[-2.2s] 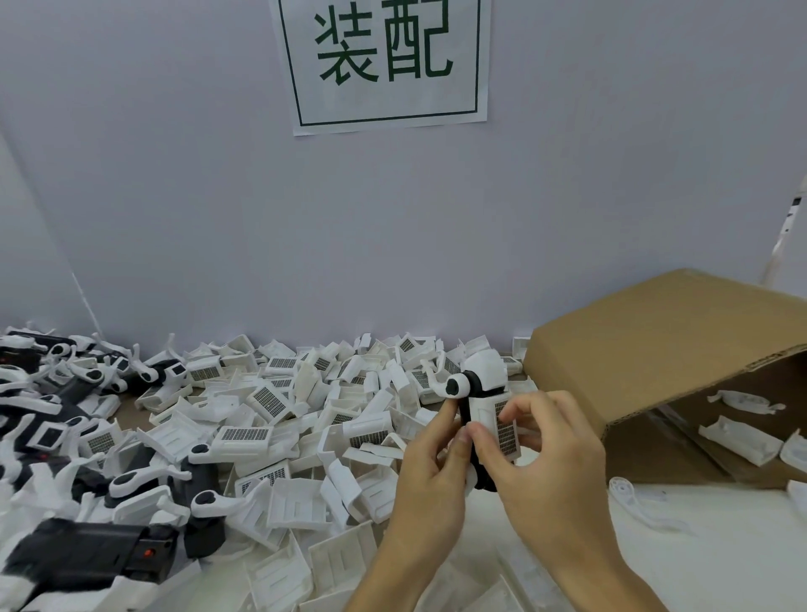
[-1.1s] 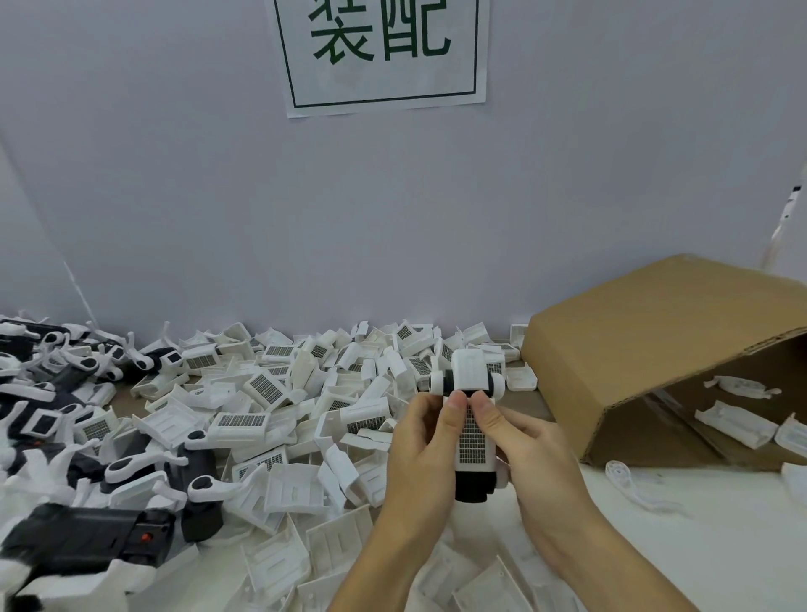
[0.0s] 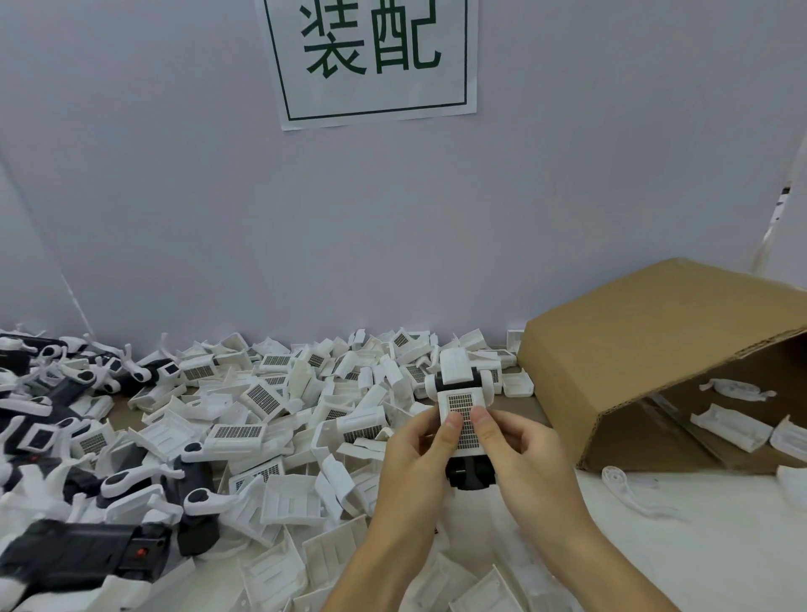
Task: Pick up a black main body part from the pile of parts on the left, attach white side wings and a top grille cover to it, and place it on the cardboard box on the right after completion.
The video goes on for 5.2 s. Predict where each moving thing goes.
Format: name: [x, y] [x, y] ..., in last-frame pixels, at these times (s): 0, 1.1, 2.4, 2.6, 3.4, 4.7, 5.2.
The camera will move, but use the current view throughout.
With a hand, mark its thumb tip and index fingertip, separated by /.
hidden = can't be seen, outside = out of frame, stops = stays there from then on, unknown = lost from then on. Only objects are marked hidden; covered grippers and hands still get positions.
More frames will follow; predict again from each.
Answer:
black toy robot dog body with white legs: [463, 420] [467, 411] [481, 422] [487, 426] [466, 423] [460, 435] [463, 417]
white grille cover: [463, 420] [471, 410] [483, 404] [479, 408] [466, 421] hidden hidden
left hand: [455, 407]/[475, 407] [479, 428]/[472, 404] [429, 397]/[428, 381] [416, 396]/[428, 380] [427, 403]/[416, 380] [422, 405]/[420, 394] [397, 394]/[431, 388]
right hand: [473, 405]/[454, 407] [485, 405]/[459, 405] [512, 402]/[491, 398] [516, 400]/[477, 423] [476, 475]/[474, 407] [489, 423]/[467, 455] [477, 445]/[462, 450]

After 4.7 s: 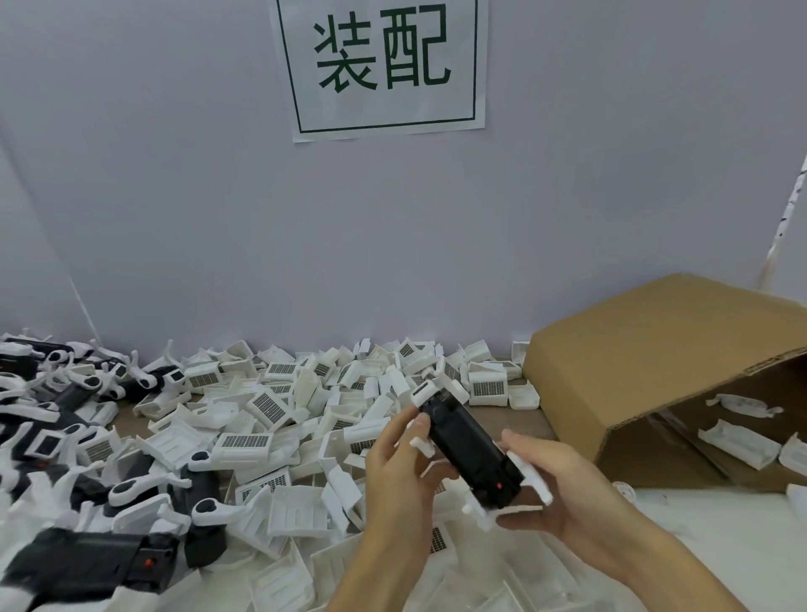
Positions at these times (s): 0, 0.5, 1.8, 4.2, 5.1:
black toy robot dog body with white legs: [469, 448] [472, 430] hidden hidden hidden
left hand: [432, 418]/[429, 406] [406, 405]/[439, 400] unknown
right hand: [499, 437]/[476, 469] [486, 458]/[471, 464] unknown

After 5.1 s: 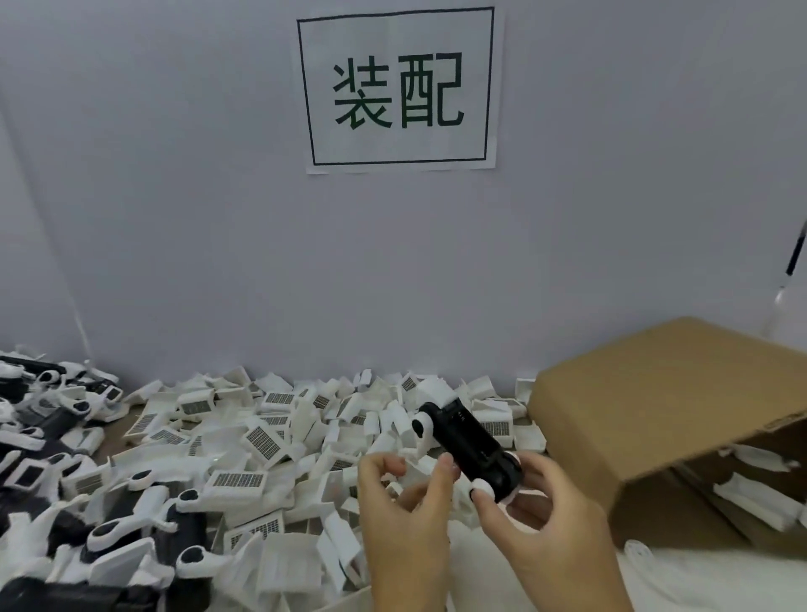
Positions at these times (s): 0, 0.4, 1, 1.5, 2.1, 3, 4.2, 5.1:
black toy robot dog body with white legs: [467, 445] [460, 462] [474, 465] [491, 475] [515, 489] [403, 487] [453, 484] [454, 483]
left hand: [448, 456]/[410, 469] [464, 460]/[476, 453] [477, 474]/[487, 461] [476, 500]/[489, 515] [487, 504]/[502, 488] [417, 452]/[414, 454] [427, 472]/[445, 455] [428, 473]/[444, 455]
right hand: [464, 507]/[492, 464] [454, 544]/[482, 456] [455, 531]/[465, 473] [472, 497]/[502, 425] [483, 474]/[514, 439] [503, 489]/[477, 469] [471, 522]/[451, 492] [472, 522]/[451, 503]

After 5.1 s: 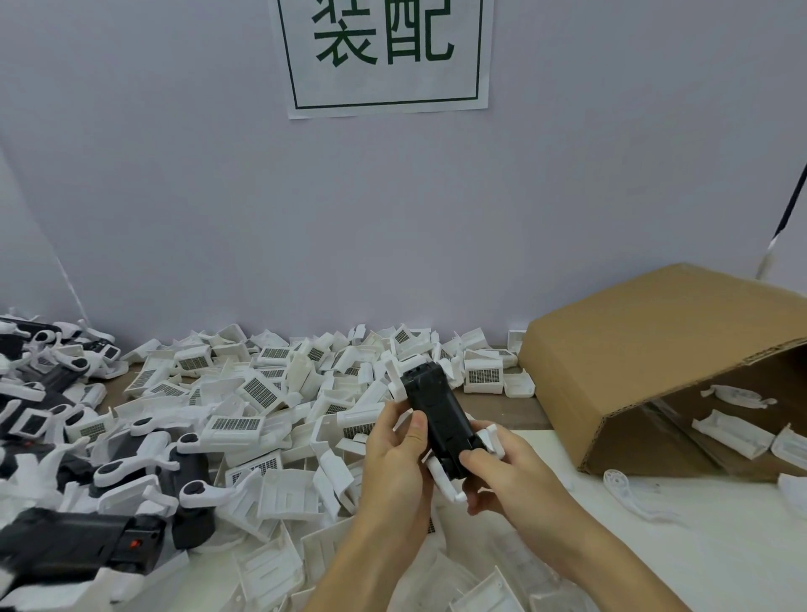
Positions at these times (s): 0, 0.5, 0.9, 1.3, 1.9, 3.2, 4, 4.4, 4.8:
black toy robot dog body with white legs: [443, 420] [442, 419] [431, 412] [428, 427] [470, 398] [412, 411] [431, 415] [446, 408] [463, 416]
white grille cover: hidden hidden hidden hidden hidden [567, 520] [537, 445] [505, 407] [477, 423]
left hand: [418, 412]/[433, 396] [418, 411]/[434, 396] [423, 401]/[419, 388] [441, 392]/[410, 399] [455, 410]/[447, 397] [417, 390]/[418, 400] [422, 407]/[428, 413] [451, 412]/[446, 398] [443, 410]/[476, 393]
right hand: [459, 455]/[439, 437] [464, 462]/[443, 435] [459, 440]/[451, 408] [422, 465]/[436, 406] [495, 408]/[463, 391] [553, 444]/[544, 449] [533, 442]/[509, 430] [505, 409]/[494, 393] [468, 424]/[466, 408]

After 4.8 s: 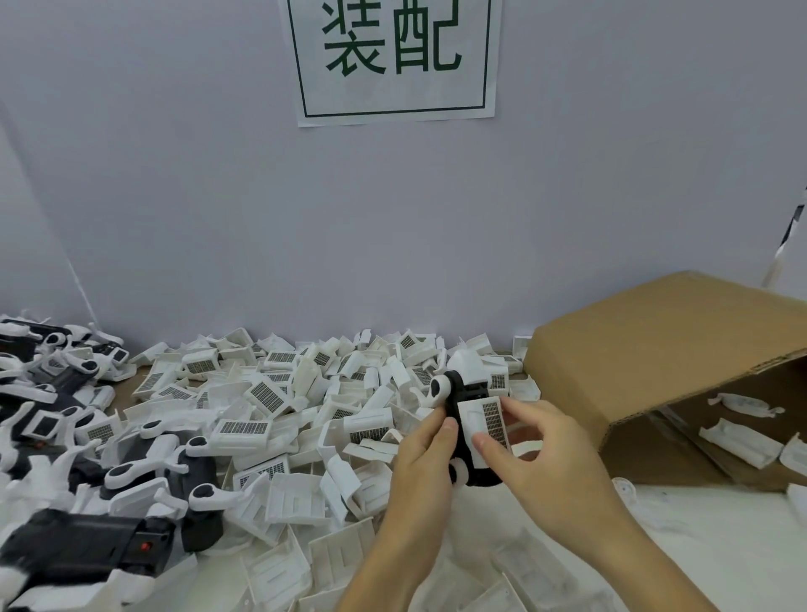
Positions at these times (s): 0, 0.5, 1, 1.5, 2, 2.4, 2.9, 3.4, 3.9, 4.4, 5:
black toy robot dog body with white legs: [470, 423] [476, 419] [466, 429] [475, 440] [475, 435] [465, 424] [473, 418] [443, 405] [478, 400] [490, 415] [485, 428]
white grille cover: [484, 429] [486, 419] [466, 430] [475, 443] [475, 437] [464, 426] [473, 418] [443, 400] [475, 388] hidden hidden
left hand: [450, 416]/[484, 399] [463, 410]/[496, 395] [460, 403]/[483, 404] [465, 403]/[496, 437] [463, 398]/[495, 433] [457, 413]/[482, 423] [474, 431]/[482, 405] [464, 410]/[446, 407] [443, 399]/[471, 415] [411, 397]/[430, 369] [399, 389]/[435, 372]
right hand: [475, 430]/[473, 414] [473, 420]/[477, 389] [486, 410]/[464, 410] [482, 407]/[458, 415] [482, 400]/[459, 416] [474, 415]/[455, 413] [486, 411]/[467, 410] [459, 426]/[464, 393] [478, 417]/[493, 380] [531, 397]/[498, 414] [522, 411]/[474, 435]

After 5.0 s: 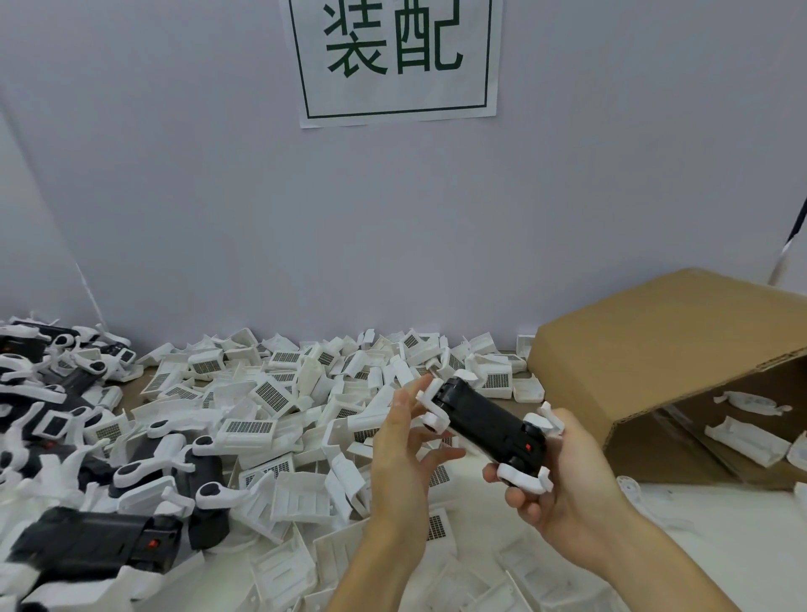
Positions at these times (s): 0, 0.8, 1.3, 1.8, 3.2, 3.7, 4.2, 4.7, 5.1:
black toy robot dog body with white legs: [488, 427] [472, 405] [445, 422] [487, 411] outside hidden hidden hidden hidden
white grille cover: hidden [466, 400] [433, 420] [491, 398] hidden hidden hidden hidden hidden
left hand: [402, 388]/[438, 371] [425, 390]/[422, 377] [411, 390]/[404, 375] [426, 390]/[435, 383] [439, 430]/[451, 427] unknown
right hand: [525, 410]/[477, 433] [470, 459]/[487, 394] [463, 486]/[451, 414] [527, 381]/[513, 388] [792, 229]/[755, 247] unknown

